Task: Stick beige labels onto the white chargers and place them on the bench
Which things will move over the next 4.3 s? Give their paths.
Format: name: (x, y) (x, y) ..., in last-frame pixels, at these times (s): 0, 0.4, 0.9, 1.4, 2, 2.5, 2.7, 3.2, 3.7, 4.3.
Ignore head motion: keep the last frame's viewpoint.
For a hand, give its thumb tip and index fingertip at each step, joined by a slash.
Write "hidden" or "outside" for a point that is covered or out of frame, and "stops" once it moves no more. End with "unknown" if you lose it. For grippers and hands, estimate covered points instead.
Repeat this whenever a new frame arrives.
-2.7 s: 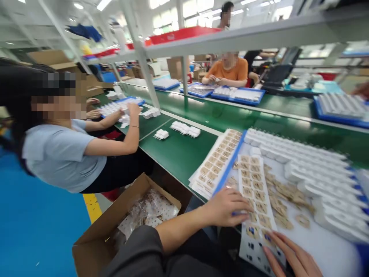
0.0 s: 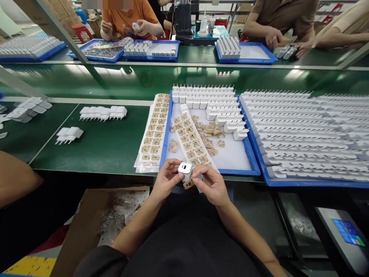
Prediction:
white charger: (185, 171) (182, 170) (181, 170) (180, 170) (183, 166) (184, 166) (184, 167) (155, 156) (79, 132) (82, 136)
beige label: (188, 183) (187, 171) (185, 170) (183, 171) (186, 172) (186, 171) (186, 172) hidden hidden hidden
left hand: (182, 174)/(180, 165) (186, 178)/(183, 164) (186, 178)/(182, 164) (185, 177)/(183, 165) (187, 176)/(183, 170) (187, 175)/(183, 169) (187, 178)/(183, 169) (162, 161)/(157, 149) (88, 122)/(86, 129) (201, 173)/(206, 166)
right hand: (194, 178)/(194, 178) (194, 166)/(193, 166) (192, 166)/(192, 165) (187, 168)/(189, 165) (188, 168)/(189, 166) (191, 167)/(190, 164) (191, 166)/(188, 163) (219, 148)/(219, 141) (224, 148)/(223, 146) (211, 174)/(210, 165)

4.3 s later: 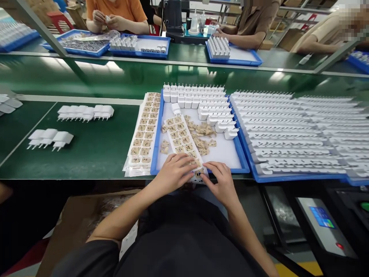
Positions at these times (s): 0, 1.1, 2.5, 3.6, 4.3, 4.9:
beige label: (198, 176) (224, 167) (182, 165) (180, 165) (177, 163) (178, 169)
left hand: (193, 173)/(199, 166) (236, 138)/(243, 138) (181, 171)/(179, 159) (181, 170)/(179, 158) (179, 170)/(174, 159) (179, 169)/(174, 166)
right hand: (203, 174)/(203, 165) (231, 166)/(230, 166) (187, 161)/(186, 160) (184, 161)/(184, 160) (179, 169)/(180, 158) (179, 163)/(181, 162)

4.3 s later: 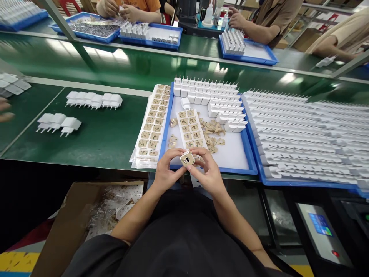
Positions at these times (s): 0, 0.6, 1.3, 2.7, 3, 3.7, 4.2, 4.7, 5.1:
strip of beige labels: (193, 138) (193, 138) (193, 138) (195, 144) (197, 144) (203, 147) (200, 144) stops
white charger: (187, 158) (188, 160) (187, 160) (88, 123) stops
white charger: hidden hidden hidden hidden hidden hidden hidden (196, 148) (192, 162)
beige label: hidden hidden hidden hidden (202, 169) (225, 160) (231, 163) (211, 174) (197, 183)
left hand: (187, 166)/(184, 155) (188, 165)/(185, 162) (188, 166)/(185, 158) (184, 160)/(188, 152) (196, 172)/(200, 162) (202, 166)/(205, 153) (235, 129)/(237, 123) (193, 147)/(191, 135) (194, 174)/(186, 159)
right hand: (189, 165)/(191, 154) (190, 160)/(192, 158) (192, 163)/(190, 163) (206, 171)/(202, 163) (208, 171)/(204, 162) (233, 157)/(231, 158) (229, 160)/(228, 160) (217, 171)/(218, 171) (203, 177)/(203, 177)

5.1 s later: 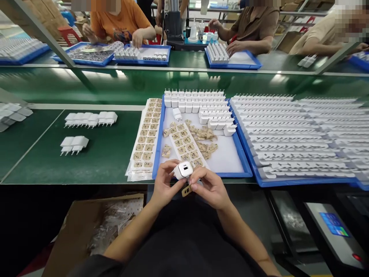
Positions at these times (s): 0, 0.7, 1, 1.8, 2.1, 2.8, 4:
white charger: (183, 170) (178, 174) (178, 174) (176, 174) (175, 171) (180, 174) (90, 139)
beige label: (186, 191) (184, 175) (183, 175) (180, 175) (179, 172) (184, 177) hidden
left hand: (185, 182)/(176, 168) (183, 184)/(180, 167) (183, 183)/(180, 167) (182, 182)/(179, 168) (181, 180)/(173, 170) (184, 180)/(180, 178) (99, 137)/(94, 134)
right hand: (192, 185)/(192, 184) (190, 169)/(190, 169) (189, 170)/(190, 169) (184, 169)/(187, 167) (181, 179)/(182, 166) (185, 172)/(185, 170) (216, 150)/(214, 148)

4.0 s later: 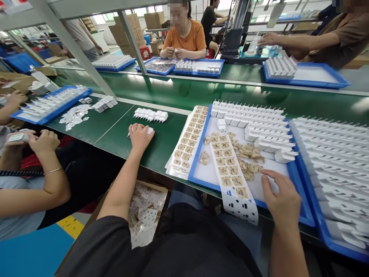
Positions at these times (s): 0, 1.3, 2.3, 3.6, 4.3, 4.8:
strip of beige labels: (229, 175) (234, 168) stops
white charger: (149, 131) (139, 134) stops
white charger: (221, 125) (221, 125) (224, 125) (226, 181) (225, 183) (223, 183)
beige label: hidden (238, 196) (258, 194) (227, 198) (231, 187) (228, 185)
left hand: (153, 130)/(150, 127) (234, 200)/(239, 191) (228, 126)/(221, 123) (227, 193)/(230, 173) (220, 189)/(225, 177) (221, 189)/(224, 177)
right hand: (266, 176)/(262, 172) (244, 197)/(243, 193) (267, 196)/(264, 194) (233, 195)/(233, 194) (238, 183)/(238, 181) (237, 182)/(236, 181)

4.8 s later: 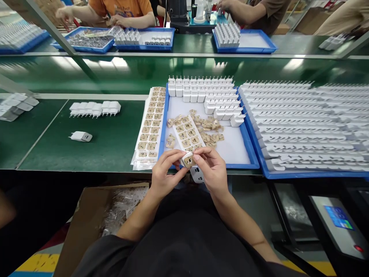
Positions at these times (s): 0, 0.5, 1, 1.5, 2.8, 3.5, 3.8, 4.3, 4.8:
white charger: (186, 160) (186, 160) (184, 158) (187, 158) (120, 144) (75, 140) (78, 138) (63, 130) (63, 130)
left hand: (187, 166)/(185, 154) (186, 165)/(185, 154) (185, 165)/(179, 153) (186, 165)/(183, 161) (133, 143)/(127, 133) (85, 147)/(80, 134) (89, 147)/(87, 125) (80, 131)/(64, 129) (160, 149)/(162, 141)
right hand: (195, 155)/(196, 155) (191, 156)/(193, 154) (195, 151)/(199, 144) (190, 158)/(191, 155) (216, 140)/(216, 134) (218, 141)/(217, 138) (218, 142)/(217, 139) (218, 142)/(217, 139) (204, 165)/(199, 159)

